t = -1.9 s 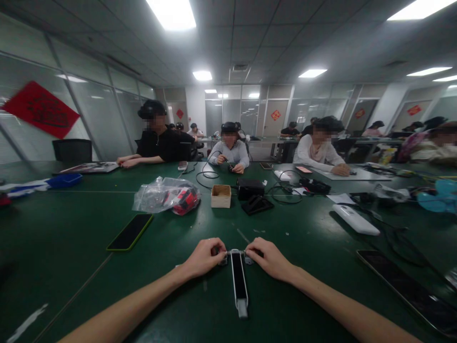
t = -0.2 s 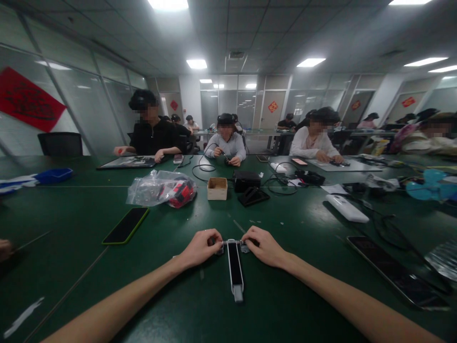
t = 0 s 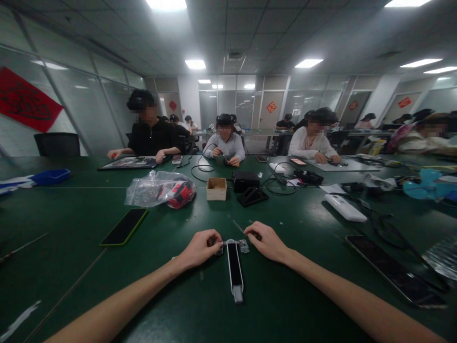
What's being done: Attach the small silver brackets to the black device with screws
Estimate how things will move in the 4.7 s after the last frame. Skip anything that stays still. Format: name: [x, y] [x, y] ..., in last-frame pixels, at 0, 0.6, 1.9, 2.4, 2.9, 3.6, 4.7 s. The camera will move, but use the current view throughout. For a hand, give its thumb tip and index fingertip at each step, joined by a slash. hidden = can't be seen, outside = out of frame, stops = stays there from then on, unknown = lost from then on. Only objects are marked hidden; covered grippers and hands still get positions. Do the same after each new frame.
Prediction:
right hand: [250, 232]/[246, 234] [284, 223]/[281, 225] [233, 245]/[229, 251] [242, 245]/[240, 244] stops

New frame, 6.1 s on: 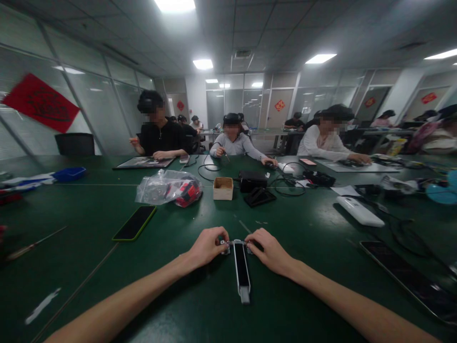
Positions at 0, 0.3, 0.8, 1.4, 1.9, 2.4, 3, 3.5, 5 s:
left hand: [225, 247]/[227, 244] [228, 244]/[228, 243] [228, 246]/[228, 244] [226, 246]/[227, 245] [226, 245]/[227, 243] [227, 247]/[228, 243] [227, 247]/[228, 242] [227, 246]/[229, 241] [222, 237]/[218, 244]
right hand: [249, 245]/[245, 246] [249, 245]/[246, 246] [250, 245]/[246, 246] [249, 245]/[245, 245] [249, 245]/[246, 246] [249, 245]/[246, 246] [249, 245]/[246, 245] [249, 245]/[247, 246] [234, 268]/[235, 269]

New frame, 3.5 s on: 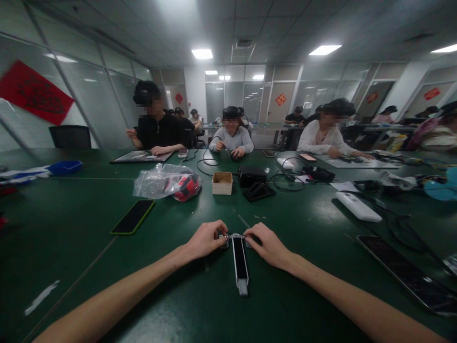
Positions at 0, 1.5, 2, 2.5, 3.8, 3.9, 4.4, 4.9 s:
black device with white frame: [239, 261] [236, 260] [236, 250] [236, 250] [327, 204] [327, 205] [327, 211] [326, 206]
silver bracket assembly: [235, 236] [236, 239] [236, 239] [236, 239] [316, 200] stops
left hand: [225, 239]/[228, 235] [221, 231]/[216, 238] [222, 234]/[213, 245] stops
right hand: [248, 239]/[245, 240] [232, 261]/[234, 262] unknown

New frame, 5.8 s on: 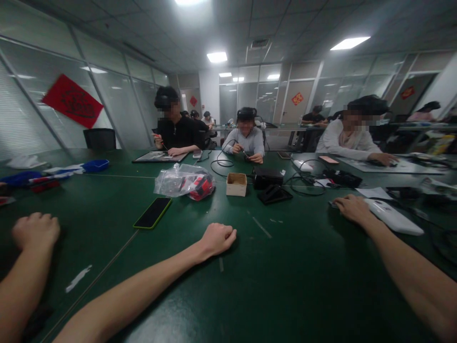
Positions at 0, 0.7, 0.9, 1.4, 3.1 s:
black device with white frame: [347, 215] [347, 215] [347, 214] [347, 215] [359, 217]

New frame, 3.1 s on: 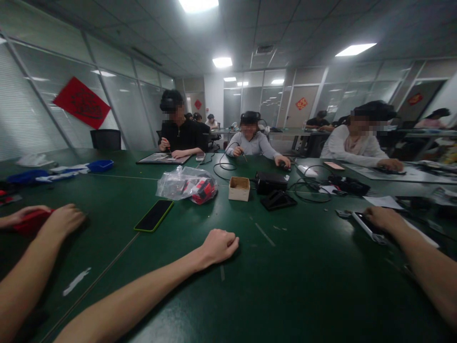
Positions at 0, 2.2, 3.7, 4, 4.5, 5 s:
black device with white frame: [367, 227] [367, 227] [366, 221] [364, 218] hidden hidden
right hand: [369, 214]/[365, 216] [358, 205]/[364, 211] [357, 220]/[367, 227] [356, 217]/[371, 218] unknown

